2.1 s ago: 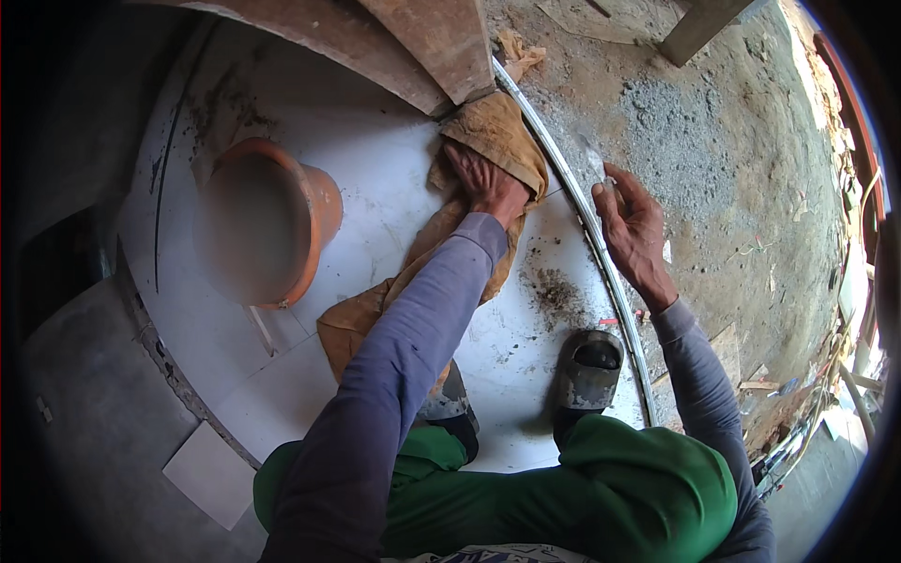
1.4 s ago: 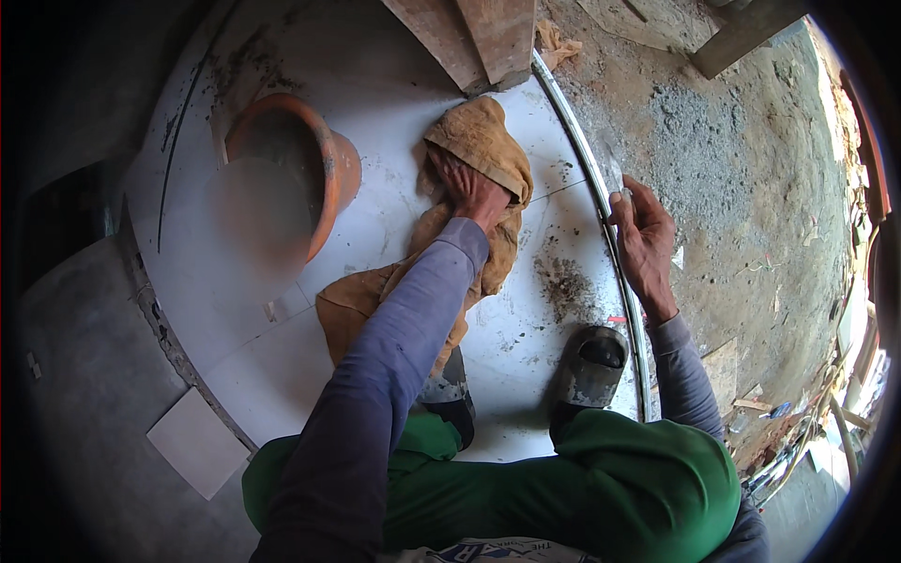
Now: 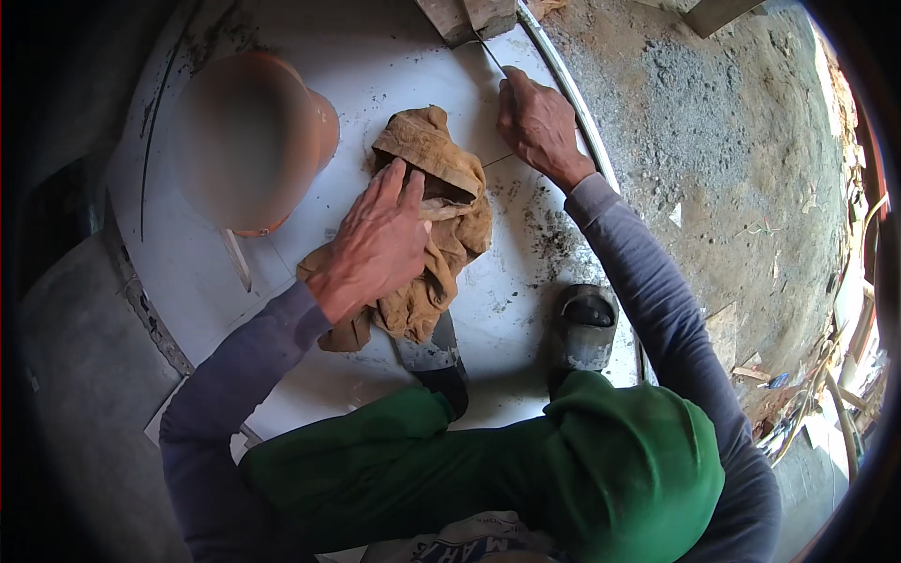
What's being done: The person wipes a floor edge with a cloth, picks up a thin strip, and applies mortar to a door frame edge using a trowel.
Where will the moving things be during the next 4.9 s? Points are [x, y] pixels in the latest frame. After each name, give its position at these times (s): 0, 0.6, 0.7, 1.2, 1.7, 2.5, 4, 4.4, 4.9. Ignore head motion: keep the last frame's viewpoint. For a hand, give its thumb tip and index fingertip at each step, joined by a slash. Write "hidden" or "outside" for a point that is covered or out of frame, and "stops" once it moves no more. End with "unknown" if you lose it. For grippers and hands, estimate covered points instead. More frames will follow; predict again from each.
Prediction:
brown cloth: [429, 232] [375, 326] stops
putty knife with yellow handle: [496, 63] [489, 70] [492, 70] [489, 58] [478, 67] [487, 265] [520, 257] stops
thin white tile strip: [237, 256] [237, 256] [237, 256] [237, 256] [237, 256] [237, 256] [488, 323] [486, 172] [363, 160]
left hand: [418, 222]/[412, 182] [398, 247]/[403, 220] [406, 248]/[411, 223] [404, 249]/[412, 225] [431, 208]/[436, 134] [291, 320]/[293, 312] [430, 310]/[441, 286] [146, 231]/[164, 198] [338, 147]/[363, 132]
right hand: [505, 97]/[511, 84] [497, 108]/[507, 93] [502, 118]/[503, 82] [495, 106]/[500, 76] [490, 101]/[495, 83] [519, 285]/[503, 265] [598, 168]/[580, 200] [665, 156]/[643, 153] [551, 155]/[521, 160]

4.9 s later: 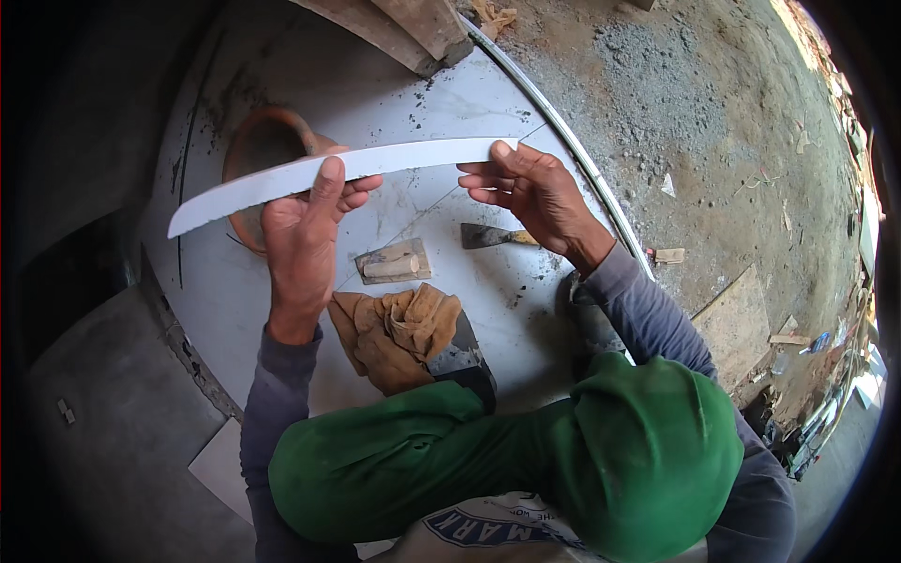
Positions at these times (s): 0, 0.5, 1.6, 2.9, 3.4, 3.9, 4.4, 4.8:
putty knife with yellow handle: [500, 235] [500, 235] [500, 235] [500, 235] [489, 234] [491, 84] [460, 50] [452, 59]
thin white tile strip: [345, 165] [320, 47] [414, 49] [418, 46] [392, 34] [384, 35] [411, 44] [422, 48]
left hand: [331, 163]/[350, 152] [374, 55]/[359, 66] [378, 43]/[364, 59] [411, 43]/[401, 66] [410, 48]/[382, 42] [415, 46]/[388, 59] [403, 41]/[389, 43] [406, 46]/[384, 53]
right hand: [508, 145]/[489, 157] [531, 193]/[523, 208] outside [503, 173]/[509, 160] [524, 248]/[511, 232] [514, 113]/[524, 121] [496, 74]/[514, 90] [495, 71]/[514, 87]

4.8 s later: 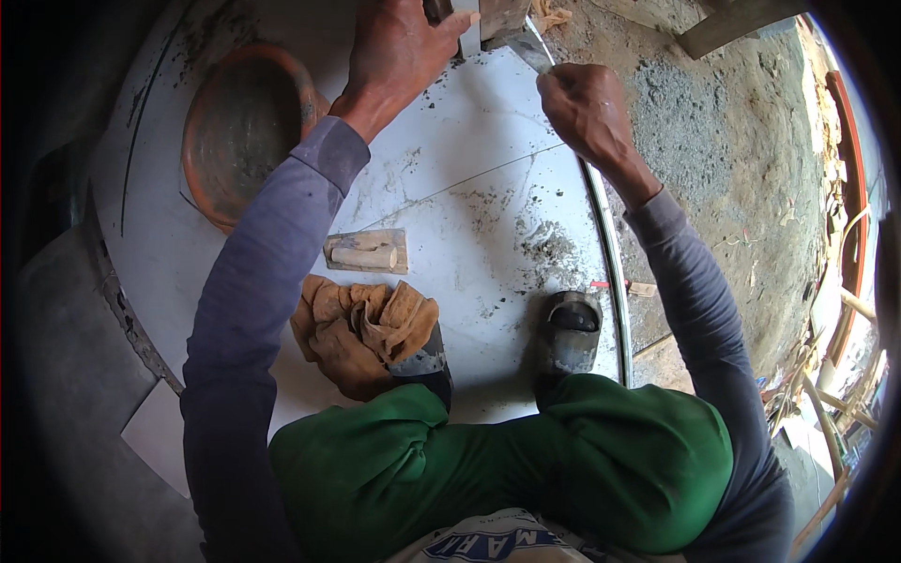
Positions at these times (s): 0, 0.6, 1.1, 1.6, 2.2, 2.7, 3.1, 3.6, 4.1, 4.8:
putty knife with yellow handle: [536, 58] [524, 93] [581, 78] [598, 63] [595, 105] [600, 127] [621, 163] [610, 183] [613, 218] [602, 229]
thin white tile strip: [467, 21] [467, 25] [468, 26] outside [453, 8] outside outside outside outside outside
left hand: [461, 15]/[429, 14] [463, 15]/[427, 13] [455, 22]/[425, 22] [468, 16]/[429, 14] [473, 20]/[435, 26] [475, 17]/[443, 11] outside outside outside outside
right hand: [550, 76]/[559, 98] [534, 114]/[540, 125] [584, 91]/[576, 99] [578, 83]/[578, 82] [596, 128]/[595, 119] [601, 151]/[602, 140] [616, 171]/[618, 154] [600, 198]/[605, 177] [619, 210]/[604, 211] [613, 224]/[596, 233]

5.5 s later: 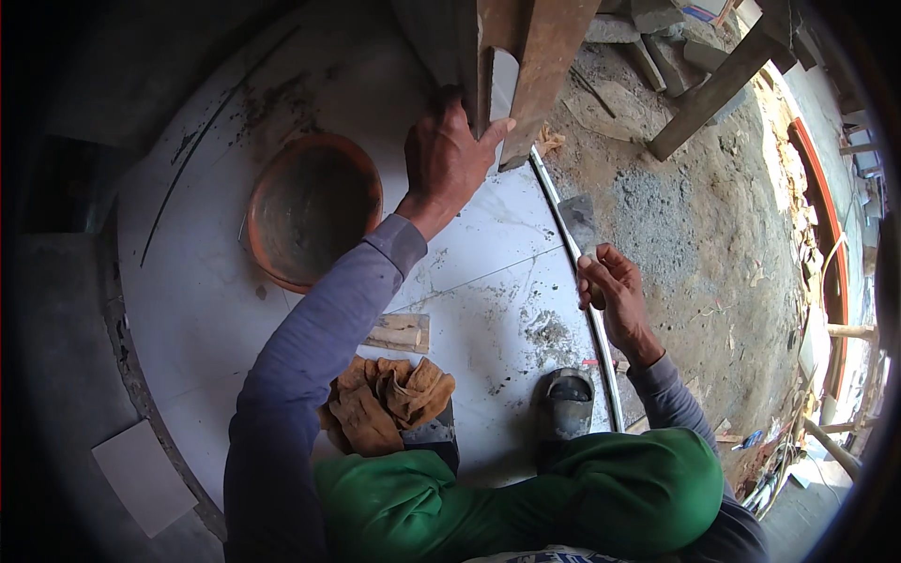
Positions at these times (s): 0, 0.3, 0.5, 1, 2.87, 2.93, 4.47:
putty knife with yellow handle: [584, 242] [595, 268] [587, 281] [550, 254] [456, 308] [444, 312] [625, 357]
thin white tile strip: [501, 99] [512, 95] [514, 94] [514, 88] [489, 164] [492, 161] [501, 169]
left hand: [502, 123]/[471, 108] [511, 127]/[469, 105] [513, 127]/[470, 107] [517, 121]/[473, 105] [513, 108]/[489, 82] [516, 105]/[492, 76] [488, 116]/[450, 91]
right hand: [588, 259]/[588, 269] [597, 275]/[591, 285] [593, 293]/[582, 304] [585, 260]/[584, 260] [498, 302]/[493, 287] [476, 309]/[472, 295] [620, 377]/[622, 375]

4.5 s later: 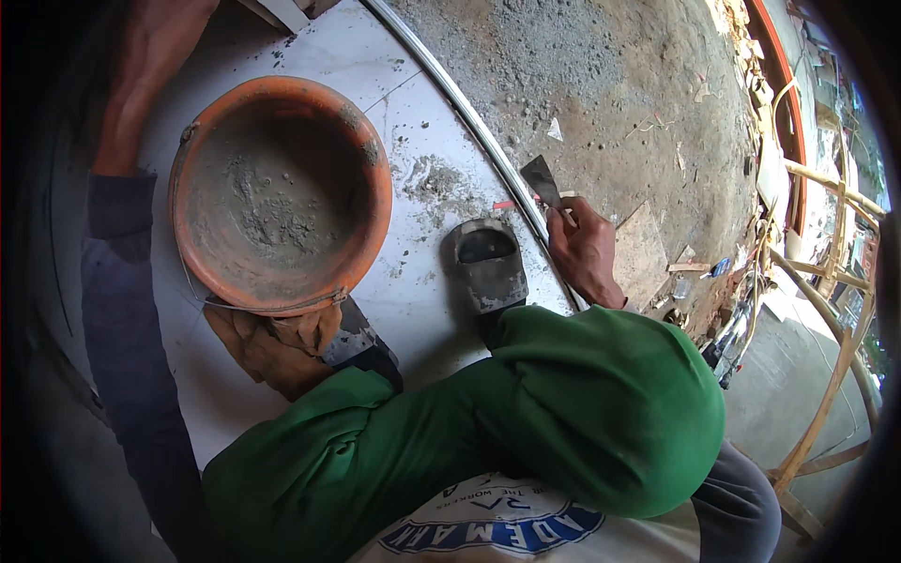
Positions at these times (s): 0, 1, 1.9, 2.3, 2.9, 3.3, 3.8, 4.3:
putty knife with yellow handle: [549, 191] [283, 230] [299, 244] [424, 25] [336, 13] outside [333, 1] [321, 8]
thin white tile strip: [286, 13] [267, 42] [256, 35] outside [263, 13] hidden hidden hidden
right hand: [548, 218]/[550, 215] [334, 210]/[315, 198] [331, 194]/[330, 190] [464, 38]/[457, 31] [362, 8]/[376, 3] outside outside outside

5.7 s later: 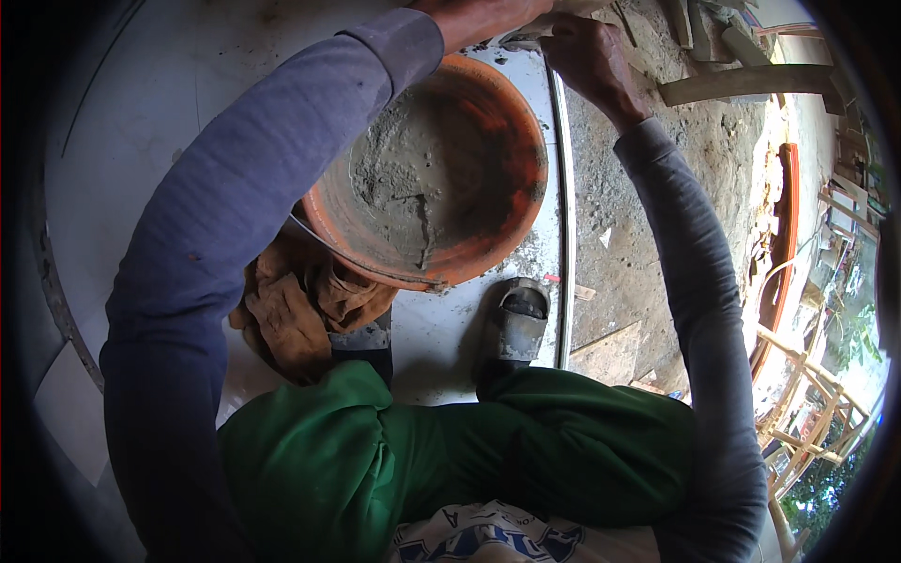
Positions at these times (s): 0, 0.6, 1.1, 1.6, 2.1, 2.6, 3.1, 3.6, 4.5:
putty knife with yellow handle: [527, 41] [605, 67] [536, 43] [531, 45] [525, 47] [545, 66] [534, 40] [528, 44] [523, 47]
right hand: [544, 39]/[556, 42] [623, 68]/[625, 66] [563, 52]/[565, 52] [564, 43]/[571, 53] [550, 44]/[558, 54] [562, 80]/[564, 79] [553, 50]/[559, 54] [551, 45]/[565, 53] [534, 55]/[542, 54]

